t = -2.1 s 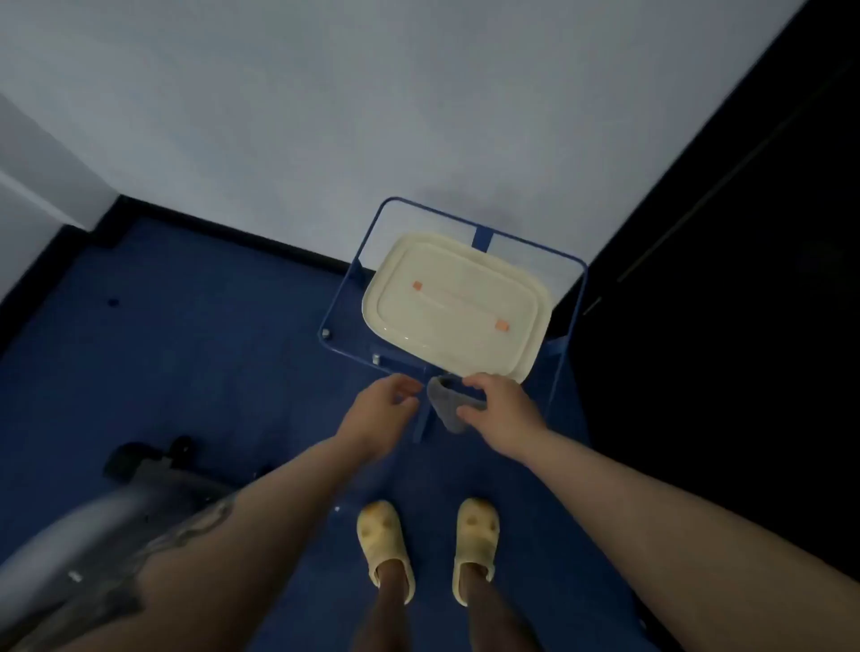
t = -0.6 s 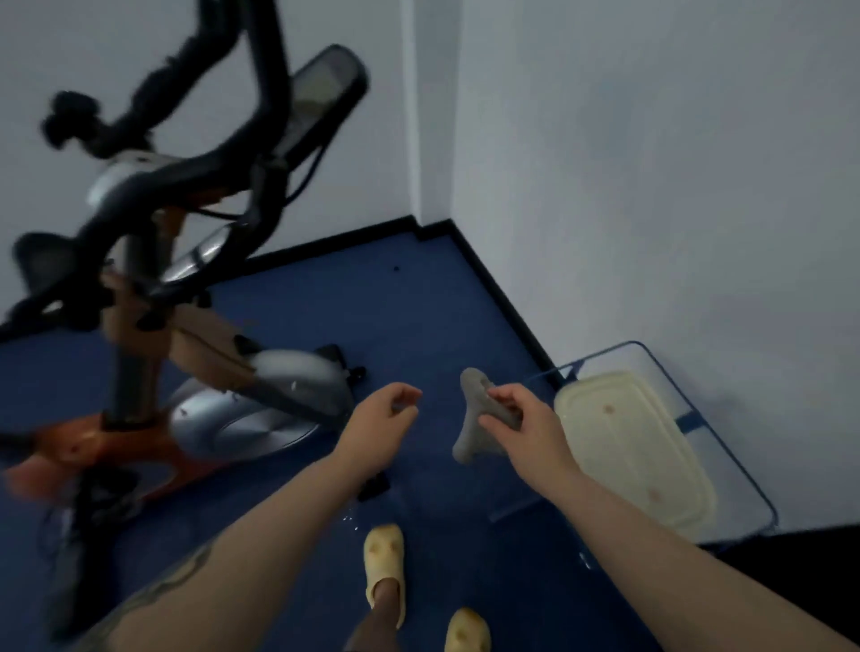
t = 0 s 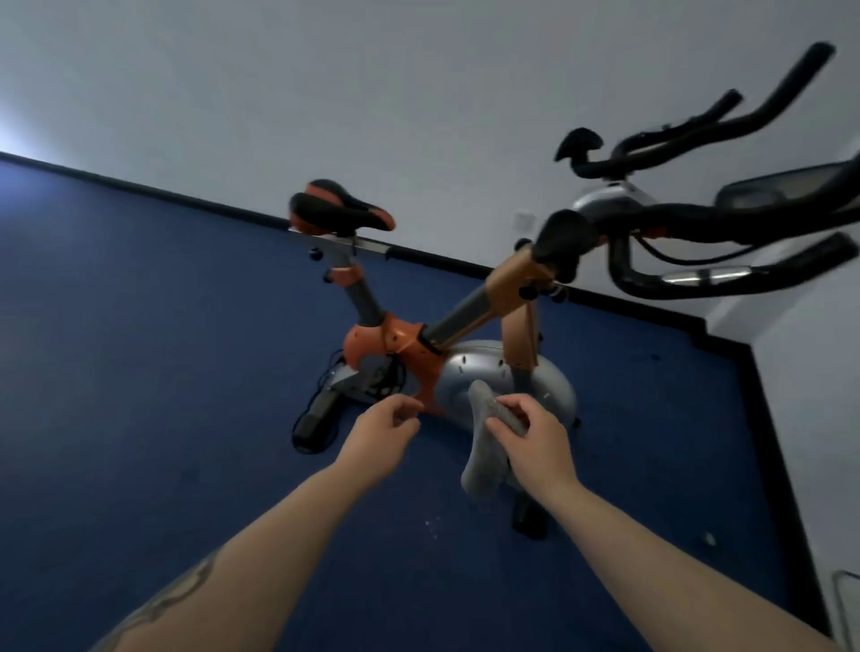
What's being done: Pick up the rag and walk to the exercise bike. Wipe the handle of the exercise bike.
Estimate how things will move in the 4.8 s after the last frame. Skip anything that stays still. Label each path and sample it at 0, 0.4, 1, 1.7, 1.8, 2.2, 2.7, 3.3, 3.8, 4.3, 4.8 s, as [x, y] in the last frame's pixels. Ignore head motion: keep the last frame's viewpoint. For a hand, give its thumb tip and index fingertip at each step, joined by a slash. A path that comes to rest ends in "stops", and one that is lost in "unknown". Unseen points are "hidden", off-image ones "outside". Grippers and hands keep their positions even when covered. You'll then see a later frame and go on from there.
gray cloth rag: [486, 441] [263, 367] [185, 271] [148, 189] [155, 181] [216, 160] [288, 138] [365, 120] [420, 135] [493, 133] [535, 113]
left hand: [416, 416]/[424, 403] [202, 354]/[215, 346] [143, 268]/[151, 263] [131, 185]/[141, 182] [141, 175]/[150, 172] [213, 155]/[221, 154] [291, 124]/[296, 123] [379, 114]/[385, 115] [440, 124]/[446, 126] [520, 121]/[523, 123] [571, 114]/[576, 112]
right hand: [487, 416]/[490, 406] [272, 343]/[274, 334] [187, 258]/[183, 251] [158, 179]/[153, 172] [165, 171]/[161, 165] [226, 153]/[223, 146] [299, 132]/[296, 124] [374, 116]/[374, 109] [429, 132]/[431, 125] [501, 125]/[505, 123] [544, 100]/[540, 97]

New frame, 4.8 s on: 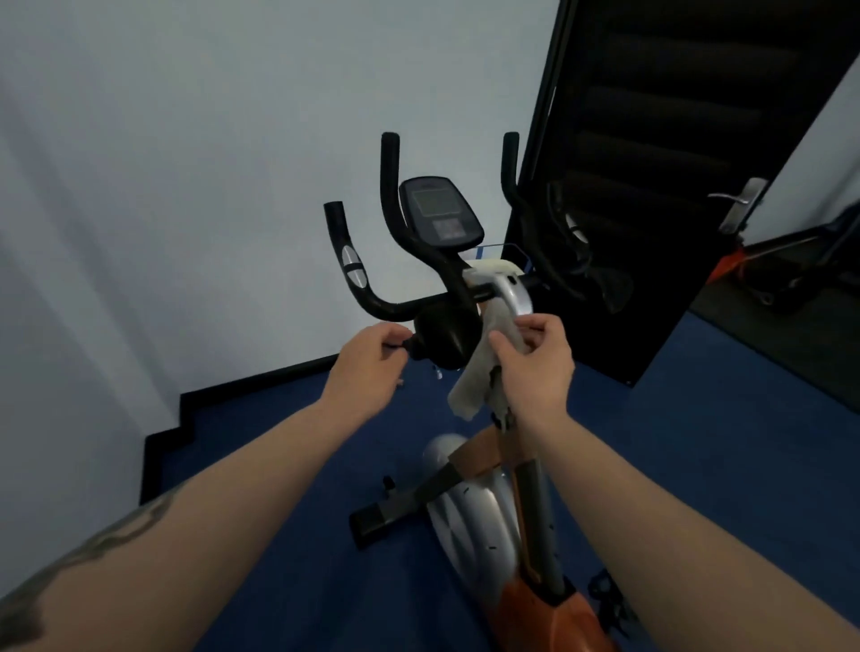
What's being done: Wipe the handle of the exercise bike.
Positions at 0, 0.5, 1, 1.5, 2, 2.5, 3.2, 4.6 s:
gray cloth rag: [484, 360] [453, 324] [450, 327] [433, 330] [478, 335] [472, 331] [458, 320] [448, 329]
left hand: [397, 348]/[411, 333] [422, 326]/[420, 305] [421, 332]/[419, 308] [412, 336]/[416, 309] [426, 308]/[433, 299] [425, 308]/[437, 299] [421, 307]/[428, 303] [429, 331]/[428, 314]
right hand: [496, 328]/[517, 320] [444, 351]/[444, 323] [432, 351]/[439, 322] [429, 331]/[431, 310] [495, 306]/[492, 300] [485, 324]/[486, 315] [461, 293]/[471, 299] [449, 301]/[457, 302]

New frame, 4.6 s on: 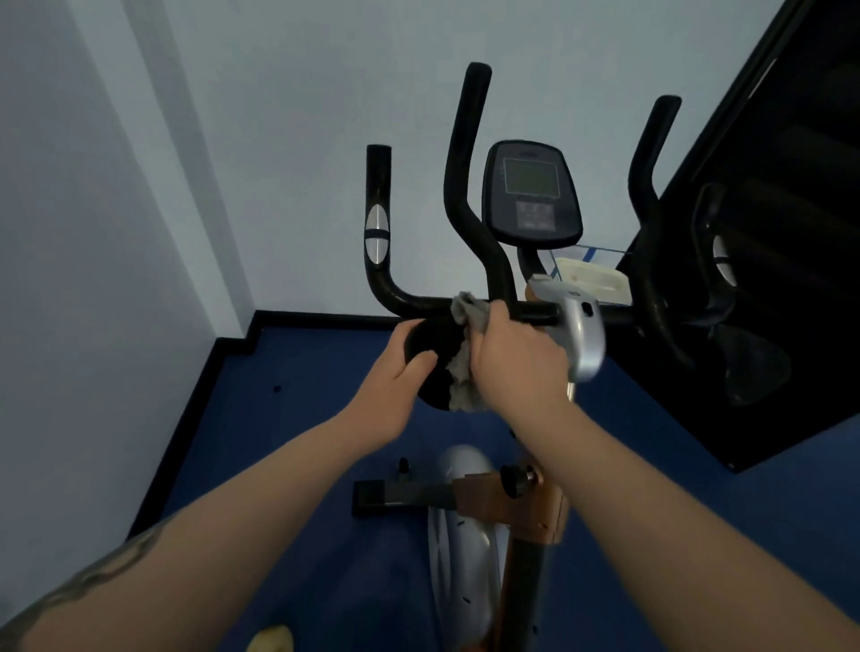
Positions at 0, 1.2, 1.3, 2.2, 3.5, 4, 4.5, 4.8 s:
gray cloth rag: [465, 350] [462, 344] [471, 349] [467, 352] [464, 352] [474, 354] [475, 364] [476, 389]
left hand: [431, 346]/[442, 322] [429, 347]/[439, 324] [428, 347]/[437, 323] [429, 347]/[439, 324] [434, 350]/[439, 330] [432, 317]/[451, 303] [445, 307]/[475, 308] [435, 317]/[471, 307]
right hand: [476, 313]/[491, 317] [479, 302]/[493, 321] [478, 333]/[504, 345] [468, 301]/[493, 327] [479, 317]/[493, 327] [488, 341]/[497, 351] [495, 362]/[497, 362] [493, 383]/[496, 399]

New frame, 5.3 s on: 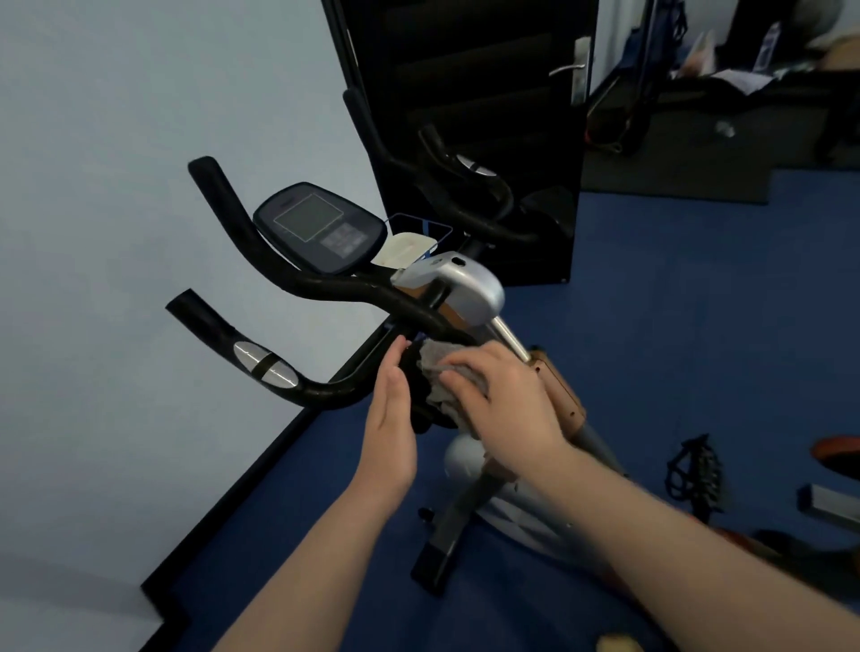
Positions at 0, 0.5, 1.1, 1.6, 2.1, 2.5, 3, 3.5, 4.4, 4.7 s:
gray cloth rag: [443, 376] [422, 375] [432, 379] [415, 358] [461, 375] [469, 372] [454, 336] [424, 335] [456, 348] [414, 348]
left hand: [394, 367]/[402, 333] [396, 371]/[404, 336] [392, 369]/[406, 341] [390, 371]/[410, 345] [392, 346]/[407, 347] [388, 360]/[407, 345] [383, 364]/[401, 344] [379, 367]/[392, 350] [408, 384]/[390, 363] [421, 397]/[394, 365]
right hand: [444, 366]/[440, 355] [412, 358]/[406, 349] [429, 352]/[417, 347] [419, 373]/[405, 348] [467, 407]/[453, 374] [475, 400]/[467, 354] [442, 338]/[449, 327] [424, 329]/[431, 322] [451, 352]/[454, 342] [412, 339]/[419, 328]

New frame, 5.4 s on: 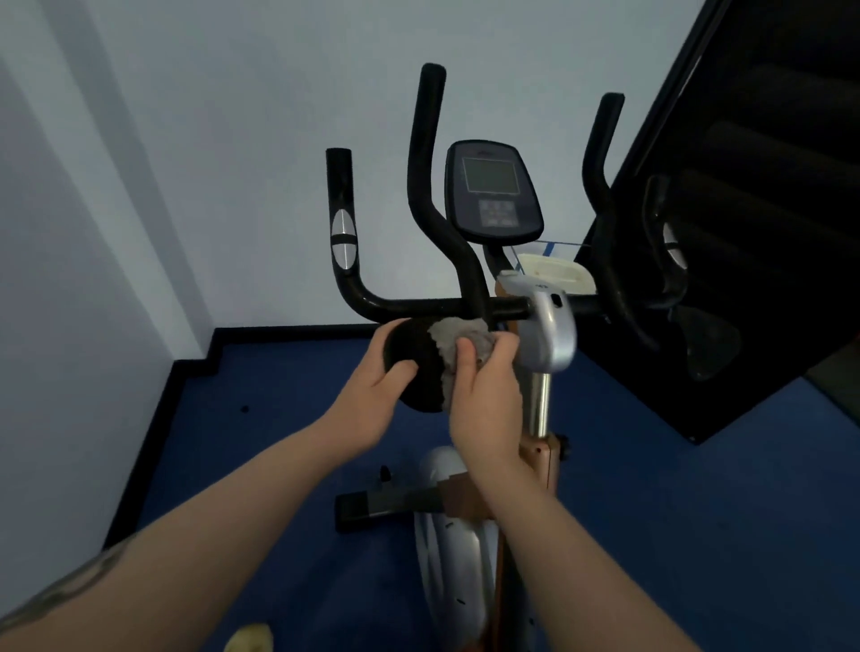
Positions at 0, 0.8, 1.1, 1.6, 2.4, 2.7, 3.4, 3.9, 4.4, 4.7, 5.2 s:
gray cloth rag: [457, 345] [457, 353] [446, 325] [460, 361] [417, 350] [413, 349] [413, 359] [481, 343] [474, 350] stops
left hand: [411, 362]/[421, 323] [411, 358]/[422, 324] [409, 359]/[421, 323] [411, 354]/[420, 324] [369, 330]/[423, 323] [387, 336]/[420, 327] [386, 332]/[421, 330] [433, 308]/[448, 322] [429, 313]/[452, 316] [427, 311]/[449, 313] [423, 313]/[446, 312]
right hand: [463, 336]/[472, 341] [460, 342]/[474, 342] [454, 297]/[470, 317] [457, 355]/[470, 359] [418, 344]/[414, 324] [401, 343]/[401, 324] [409, 367]/[404, 338] [477, 328]/[475, 331] [468, 344]/[463, 368] [466, 350]/[470, 363] [477, 339]/[475, 351]

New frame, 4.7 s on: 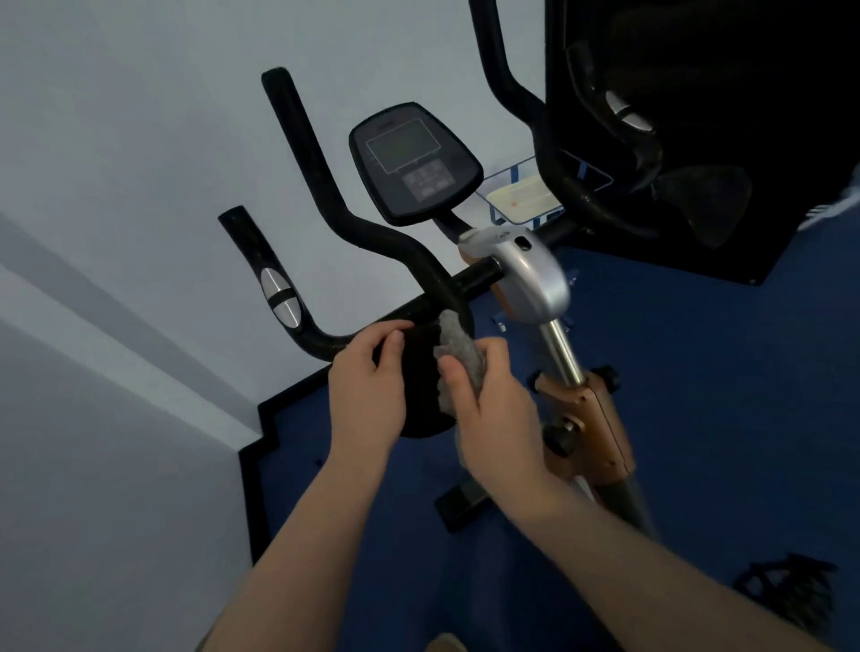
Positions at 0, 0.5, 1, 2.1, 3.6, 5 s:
gray cloth rag: [457, 354] [453, 348] [455, 362] [472, 347] [396, 370] [486, 332]
left hand: [392, 330]/[415, 320] [389, 333]/[412, 319] [380, 340]/[410, 317] [375, 343]/[403, 323] [356, 351]/[397, 334] [383, 318]/[398, 306]
right hand: [444, 355]/[457, 363] [446, 342]/[459, 347] [443, 367]/[453, 368] [463, 361]/[478, 333] [389, 370]/[379, 349] [475, 343]/[469, 315]

